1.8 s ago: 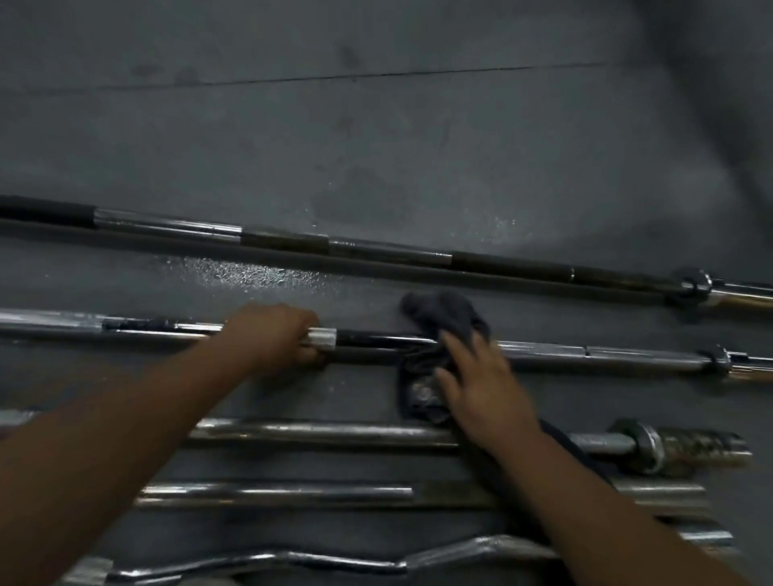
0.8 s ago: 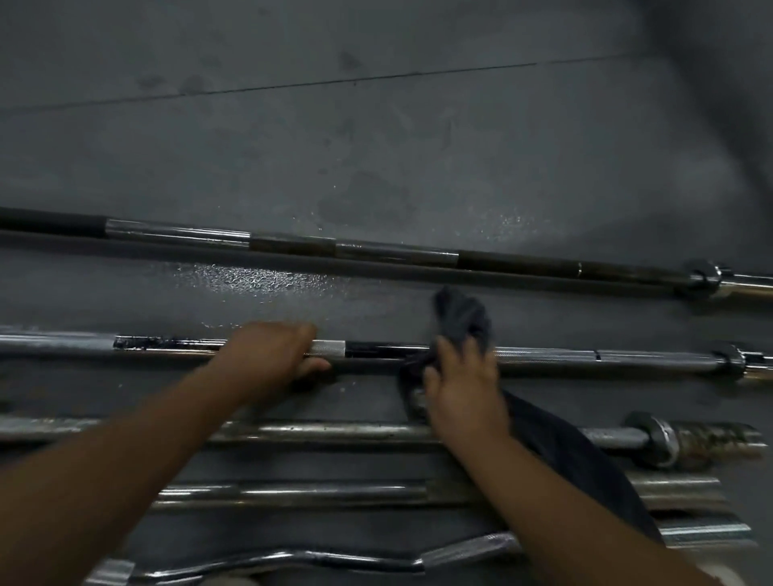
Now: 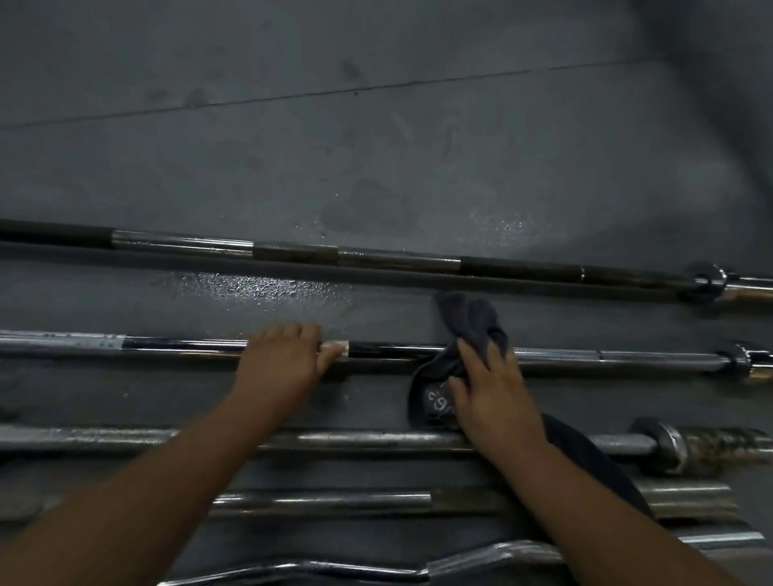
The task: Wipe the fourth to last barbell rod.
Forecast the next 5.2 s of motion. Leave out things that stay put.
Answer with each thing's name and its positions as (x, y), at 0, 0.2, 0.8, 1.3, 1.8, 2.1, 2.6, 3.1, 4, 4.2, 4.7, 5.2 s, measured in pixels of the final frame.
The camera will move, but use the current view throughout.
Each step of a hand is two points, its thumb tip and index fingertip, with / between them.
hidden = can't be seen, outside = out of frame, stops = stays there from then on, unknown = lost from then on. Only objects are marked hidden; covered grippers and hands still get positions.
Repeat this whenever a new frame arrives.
dark grey towel: (459, 365) (465, 399) (486, 417) (398, 492) hidden hidden outside (112, 502) (309, 368) (276, 404) (264, 356) (305, 357)
long chrome barbell: (298, 349) (299, 355) (303, 354) (295, 376) (295, 376) (295, 376) (295, 376) (295, 376) (337, 346) (325, 353) (323, 352) (336, 354)
left hand: (344, 355)/(311, 348) (330, 376)/(318, 353) (301, 388)/(301, 345) (141, 458)/(169, 364) unknown
right hand: (454, 373)/(465, 337) (385, 389)/(382, 348) (449, 434)/(407, 376) (419, 546)/(375, 459) unknown

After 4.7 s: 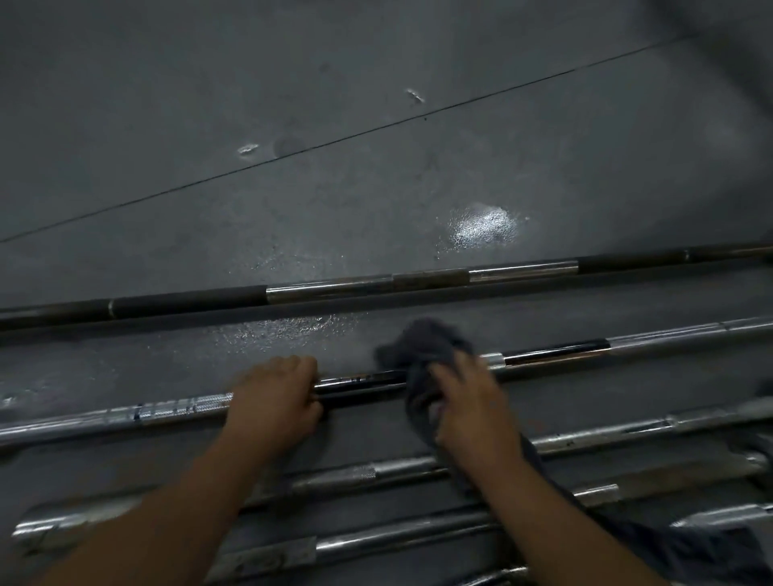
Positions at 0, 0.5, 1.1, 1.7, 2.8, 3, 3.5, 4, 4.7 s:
dark grey towel: (425, 381) (463, 376) (402, 379) (503, 427) (492, 428) (461, 419) (419, 397) (414, 391) (467, 431)
left hand: (315, 401)/(305, 387) (305, 415)/(299, 397) (316, 404)/(309, 386) (309, 406)/(305, 389) (258, 415)/(258, 393) (270, 407)/(267, 390) (270, 413)/(272, 386) (293, 411)/(283, 387) (315, 415)/(304, 400)
right hand: (446, 411)/(431, 369) (460, 406)/(457, 357) (416, 416)/(393, 372) (428, 407)/(423, 367) (424, 405)/(418, 370) (391, 407)/(375, 360) (446, 400)/(434, 363) (440, 404)/(433, 362) (396, 420)/(383, 365)

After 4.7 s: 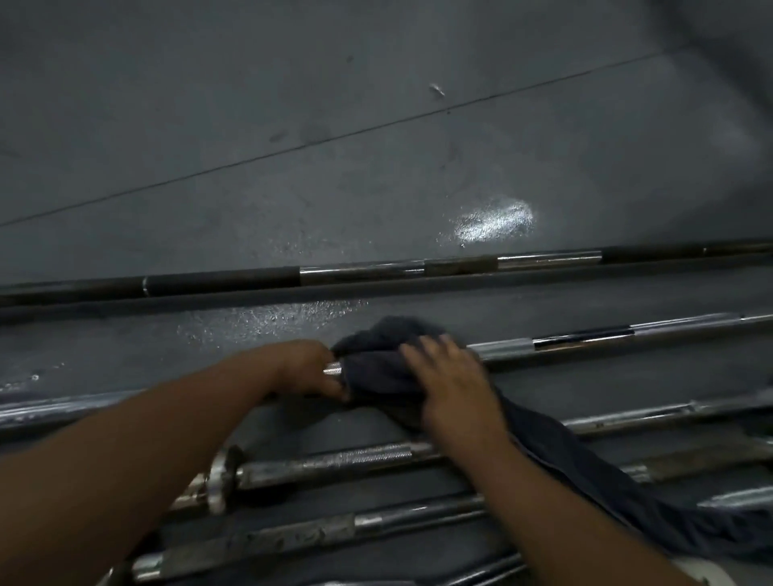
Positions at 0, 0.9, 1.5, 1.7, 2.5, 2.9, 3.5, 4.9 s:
dark grey towel: (501, 411) (439, 369) (507, 408) (518, 407) (424, 370) (459, 401) (518, 530) hidden
left hand: (349, 394)/(336, 381) (324, 388)/(324, 370) (323, 395)/(321, 374) (353, 389)/(330, 379) (351, 381)/(333, 350) (333, 443)/(305, 370) outside/(261, 500) outside
right hand: (429, 401)/(416, 347) (450, 367)/(468, 347) (406, 364)/(425, 352) (415, 378)/(429, 347) (453, 383)/(426, 359) (492, 414)/(465, 369) (570, 542)/(531, 476) unknown

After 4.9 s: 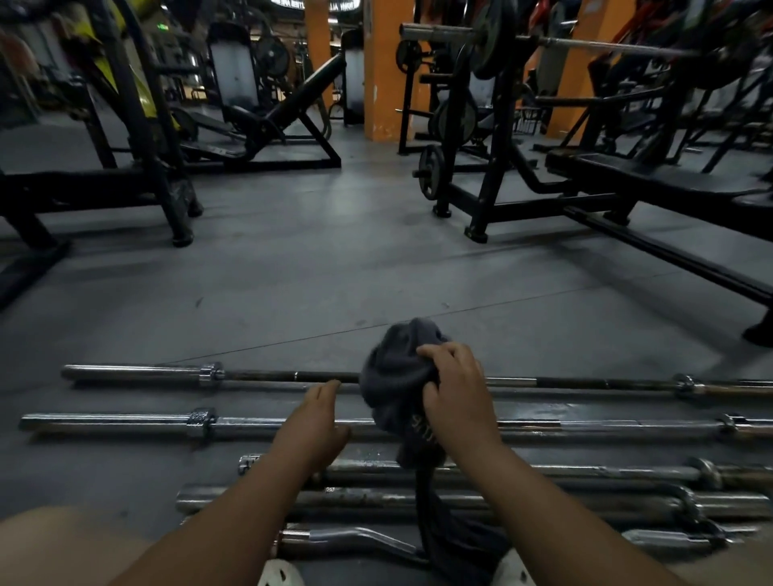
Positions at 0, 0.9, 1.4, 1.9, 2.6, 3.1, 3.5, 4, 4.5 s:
dark grey towel: (408, 399) (396, 446) (356, 433) (349, 446) (362, 435) (341, 412) (364, 413) (359, 451) (348, 447)
left hand: (351, 425)/(337, 376) (300, 467)/(306, 431) (263, 445)/(274, 400) (234, 460)/(244, 421) (270, 438)/(281, 415) (281, 433)/(282, 431) (286, 433)/(291, 437) (294, 433)/(297, 425) (304, 433)/(299, 433)
right hand: (435, 379)/(420, 347) (410, 442)/(405, 421) (370, 445)/(368, 418) (365, 441)/(365, 413) (367, 426)/(372, 417) (340, 419)/(340, 416) (360, 428)/(362, 419) (326, 433)/(325, 417) (315, 432)/(307, 415)

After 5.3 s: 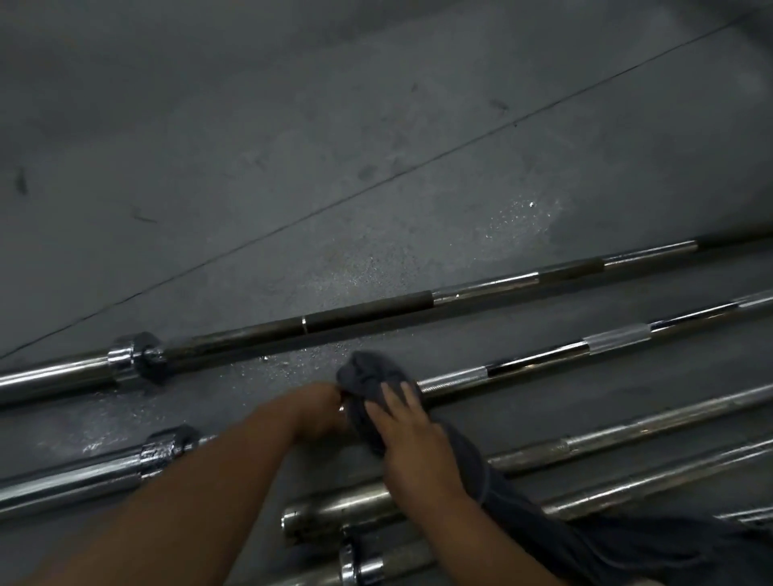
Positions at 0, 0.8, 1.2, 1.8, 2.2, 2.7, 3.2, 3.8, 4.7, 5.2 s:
dark grey towel: (465, 459) (463, 461) (465, 456) (394, 398) (472, 462) (396, 395) (434, 385) (426, 368) (410, 378) (418, 469)
long chrome barbell: (618, 337) (618, 340) (619, 343) (617, 341) (617, 340) (616, 337) (612, 328) (609, 323) (577, 330) (575, 334)
left hand: (355, 425)/(348, 413) (349, 426)/(342, 409) (355, 433)/(341, 418) (367, 422)/(342, 412) (349, 420)/(342, 407) (346, 415)/(339, 406) (351, 412)/(339, 399) (354, 403)/(339, 392) (254, 435)/(254, 418) (251, 437)/(257, 420)
right hand: (390, 441)/(363, 398) (381, 434)/(362, 393) (390, 427)/(371, 386) (431, 435)/(399, 386) (401, 446)/(367, 400) (426, 430)/(393, 385) (471, 407)/(445, 357) (453, 396)/(433, 353) (403, 424)/(393, 365) (342, 429)/(331, 383)

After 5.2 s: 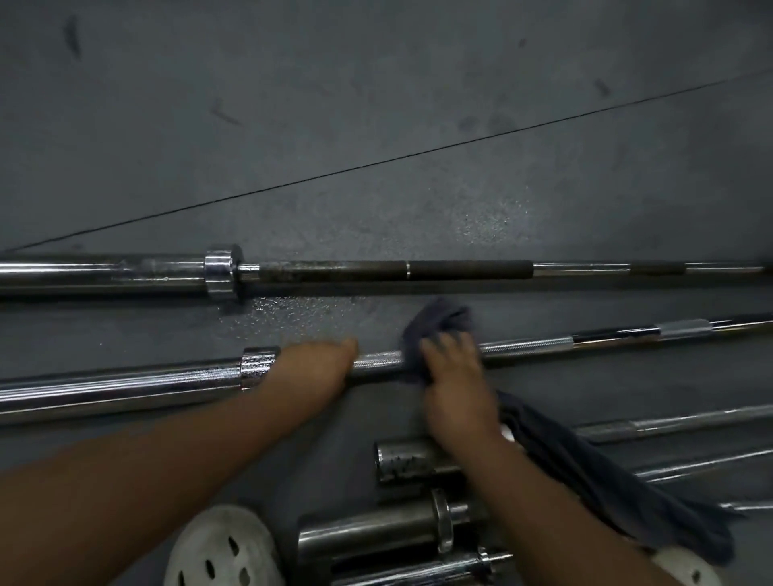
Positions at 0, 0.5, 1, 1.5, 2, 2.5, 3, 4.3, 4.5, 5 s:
dark grey towel: (519, 429) (477, 412) (483, 410) (441, 412) (429, 409) (446, 405) (377, 410) (422, 415) (457, 414) (398, 420)
long chrome barbell: (685, 327) (691, 329) (692, 327) (631, 348) (626, 349) (591, 344) (582, 350) (589, 349) (599, 348) (636, 344)
left hand: (340, 375)/(344, 358) (357, 390)/(349, 374) (359, 396)/(358, 375) (259, 443)/(265, 362) (256, 436)/(260, 366) (261, 434)/(247, 354) (231, 419)/(231, 399) (256, 435)/(243, 352) (256, 430)/(249, 357) (248, 430)/(248, 357)
right hand: (435, 381)/(425, 334) (400, 403)/(367, 356) (405, 400)/(388, 347) (342, 427)/(334, 370) (300, 431)/(294, 377) (354, 399)/(356, 361) (273, 441)/(236, 391) (334, 394)/(308, 347) (375, 389)/(365, 349) (310, 417)/(277, 370)

